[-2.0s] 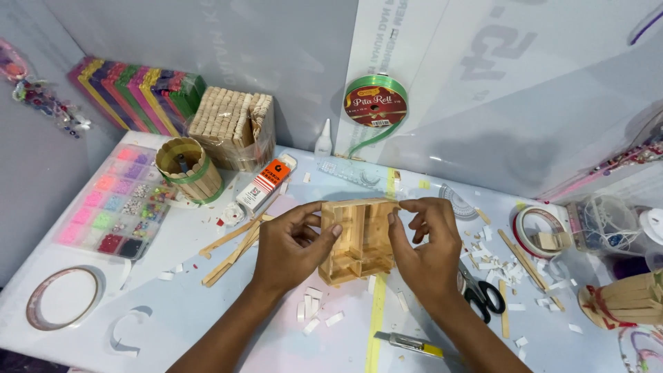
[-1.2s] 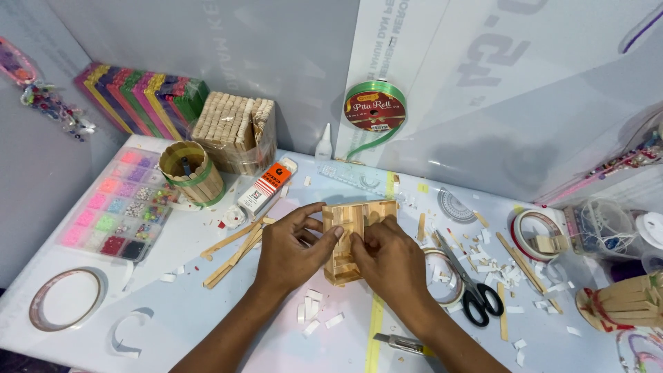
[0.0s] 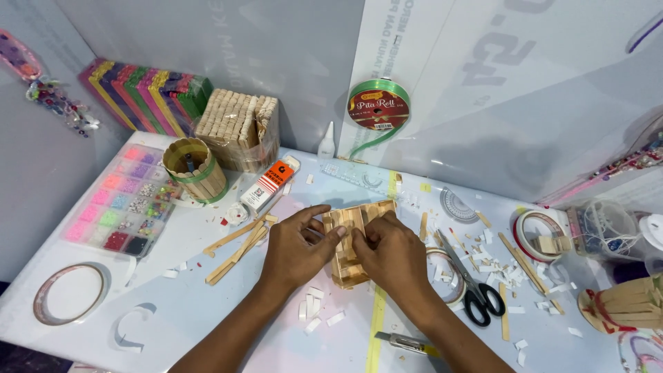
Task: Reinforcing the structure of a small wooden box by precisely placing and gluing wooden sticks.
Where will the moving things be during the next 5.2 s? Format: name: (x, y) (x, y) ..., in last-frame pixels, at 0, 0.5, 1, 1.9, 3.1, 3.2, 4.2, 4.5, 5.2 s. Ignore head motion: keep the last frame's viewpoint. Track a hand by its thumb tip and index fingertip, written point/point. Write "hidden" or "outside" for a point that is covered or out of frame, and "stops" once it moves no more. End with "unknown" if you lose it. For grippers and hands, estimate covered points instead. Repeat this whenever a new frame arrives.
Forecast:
left hand: (340, 231)/(327, 207) (353, 259)/(337, 197) (354, 263)/(348, 203) (351, 267)/(348, 212) (354, 269)/(346, 213) (355, 268)/(346, 214) (360, 269)/(342, 216) (361, 269)/(342, 216) (341, 240)/(330, 212)
right hand: (356, 233)/(368, 244) (363, 244)/(374, 248) (362, 251)/(374, 257) (362, 252)/(376, 257) (358, 228)/(368, 244) (363, 225)/(370, 242) (359, 228)/(364, 240) (359, 231)/(366, 243) (408, 227)/(407, 217)

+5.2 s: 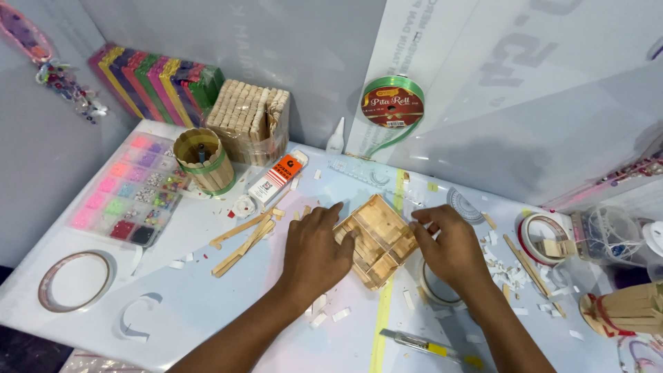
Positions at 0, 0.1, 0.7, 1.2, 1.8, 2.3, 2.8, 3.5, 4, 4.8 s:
wooden stick box with compartments: (375, 241) (375, 242) (390, 239) (392, 247) (389, 247) (387, 247) (382, 244) (378, 245) (383, 244) (371, 257)
left hand: (350, 236)/(340, 208) (343, 235)/(338, 217) (361, 225)/(361, 216) (364, 232)/(371, 227) (356, 226)/(365, 220) (353, 224)/(364, 221) (351, 221)/(359, 230) (354, 238)/(349, 217) (359, 248)/(351, 217) (342, 226)/(349, 221)
right hand: (417, 226)/(416, 215) (420, 236)/(418, 226) (419, 226)/(412, 221) (413, 218)/(403, 215) (407, 223)/(398, 222) (406, 222)/(398, 219) (409, 216)/(403, 207) (387, 237)/(381, 235) (434, 304)/(427, 308) (449, 225)/(435, 225)

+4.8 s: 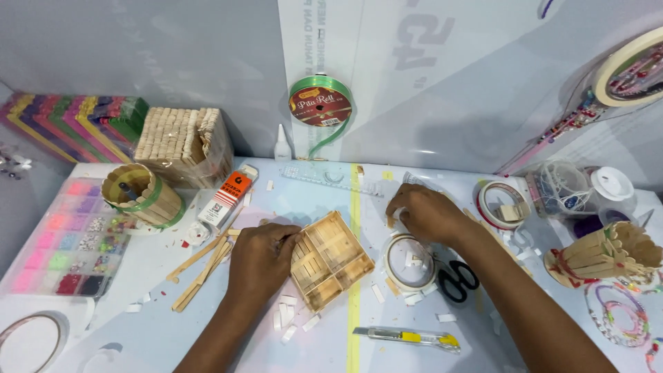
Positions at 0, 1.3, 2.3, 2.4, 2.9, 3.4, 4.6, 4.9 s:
wooden stick box with compartments: (328, 260) (308, 263) (319, 269) (319, 269) (319, 269) (308, 259) (316, 267) (318, 268)
short wooden stick piece: (391, 219) hidden (352, 237) (349, 239) (338, 234) (331, 242) hidden hidden
left hand: (294, 235)/(300, 228) (316, 224)/(316, 222) (333, 238)/(340, 237) (335, 238)/(340, 237) (326, 234)/(332, 231) (285, 227)/(286, 208) (310, 248)/(311, 205) (313, 250)/(308, 203)
right hand: (402, 212)/(391, 214) (398, 205)/(393, 204) (365, 235)/(365, 228) (362, 240)/(361, 234) (359, 234)/(350, 236) (353, 244)/(348, 243) (338, 249)/(336, 254) (332, 261)/(331, 256)

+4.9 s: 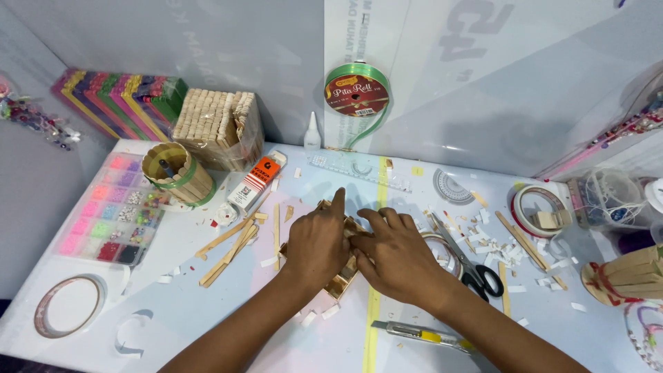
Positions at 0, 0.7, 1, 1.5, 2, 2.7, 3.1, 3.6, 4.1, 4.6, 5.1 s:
wooden stick box with compartments: (343, 259) (344, 259) (344, 260) (345, 258) (346, 255) (341, 255) (335, 252) stops
left hand: (338, 241)/(337, 194) (337, 241)/(336, 195) (337, 241)/(336, 196) (337, 238)/(337, 195) (335, 245)/(335, 196) (330, 247)/(332, 197) (323, 232)/(325, 192) (304, 224)/(303, 201) (302, 227)/(297, 202) (302, 227)/(297, 203) (301, 228)/(303, 198)
right hand: (357, 253)/(356, 249) (356, 255)/(356, 251) (355, 256)/(358, 254) (357, 255)/(357, 254) (361, 246)/(364, 248) (352, 237)/(354, 237) (349, 236)/(353, 239) (344, 239)/(344, 237) (356, 243)/(348, 240) (360, 244)/(344, 244) (361, 246)/(358, 244)

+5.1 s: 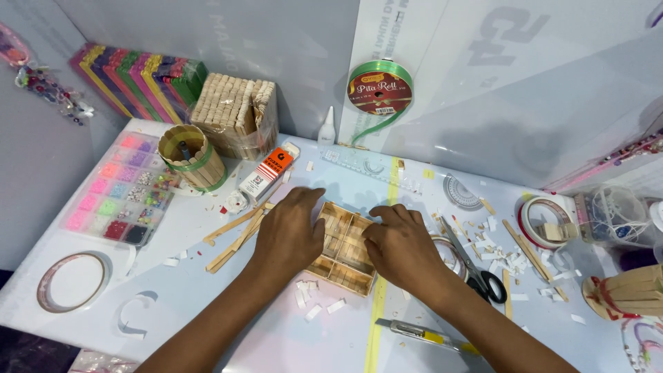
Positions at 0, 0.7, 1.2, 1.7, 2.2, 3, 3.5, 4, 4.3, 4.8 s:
left hand: (315, 221)/(318, 191) (323, 230)/(336, 201) (325, 231)/(336, 204) (325, 233)/(332, 207) (324, 231)/(331, 204) (320, 230)/(328, 205) (322, 229)/(331, 207) (320, 227)/(329, 210) (317, 224)/(327, 208) (317, 233)/(326, 206)
right hand: (371, 244)/(368, 241) (365, 231)/(363, 232) (358, 234)/(358, 231) (359, 234)/(355, 231) (353, 233)/(354, 231) (364, 224)/(364, 228) (358, 225)/(357, 225) (361, 226)/(357, 225) (358, 226)/(354, 226) (348, 235)/(346, 230)

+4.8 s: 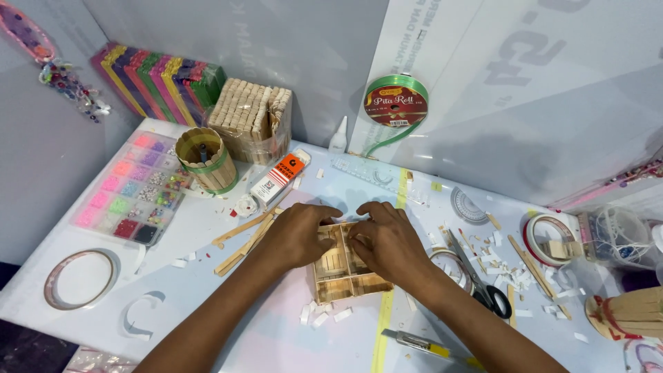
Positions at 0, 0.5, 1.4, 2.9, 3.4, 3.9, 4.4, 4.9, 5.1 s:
wooden stick box with compartments: (349, 260) (349, 260) (348, 262) (388, 243) (406, 245) (422, 257) (422, 259) (413, 262) (408, 261)
left hand: (328, 240)/(337, 214) (331, 237)/(338, 213) (330, 236)/(336, 214) (355, 229)/(349, 212) (372, 234)/(364, 213) (388, 238)/(385, 233) (381, 233)/(385, 236) (378, 242)/(379, 226) (379, 242)/(374, 220)
right hand: (357, 243)/(355, 238) (353, 231)/(355, 233) (351, 238)/(350, 241) (435, 236)/(447, 214) (448, 248)/(446, 226) (458, 245)/(440, 237) (457, 246)/(441, 238) (452, 249)/(450, 276) (449, 251)/(438, 242)

